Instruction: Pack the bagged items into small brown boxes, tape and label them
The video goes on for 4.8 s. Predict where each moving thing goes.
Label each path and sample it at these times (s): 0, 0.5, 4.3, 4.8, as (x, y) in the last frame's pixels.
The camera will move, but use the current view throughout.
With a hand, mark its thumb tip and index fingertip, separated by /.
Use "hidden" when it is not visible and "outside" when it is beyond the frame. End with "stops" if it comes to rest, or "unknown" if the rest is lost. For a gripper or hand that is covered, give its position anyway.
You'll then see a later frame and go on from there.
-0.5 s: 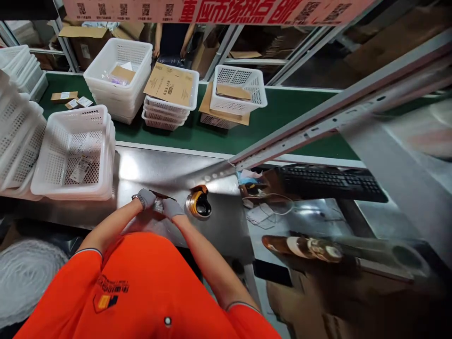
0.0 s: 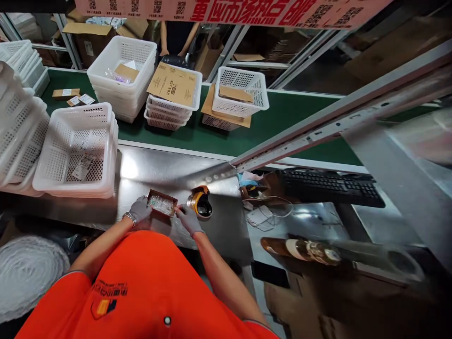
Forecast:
yellow tape dispenser: (201, 202) (201, 202) (170, 215) (182, 235)
left hand: (150, 206)/(147, 200) (153, 204)/(146, 197) (156, 197)/(152, 203) (156, 198)/(151, 197)
right hand: (176, 207)/(173, 210) (164, 210)/(161, 204) (169, 224)/(168, 215) (186, 249)/(183, 237)

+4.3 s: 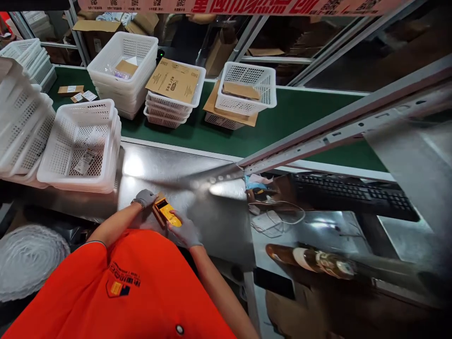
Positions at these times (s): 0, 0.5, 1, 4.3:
yellow tape dispenser: (168, 213) (180, 233) (196, 236) (201, 206)
small brown box: (159, 208) (162, 208) (173, 214) (165, 201)
left hand: (156, 194)/(152, 201) (156, 196)/(151, 195) (173, 230)/(189, 213) unknown
right hand: (167, 222)/(166, 213) (182, 248)/(180, 236) (198, 251)/(195, 237) (173, 201)/(176, 198)

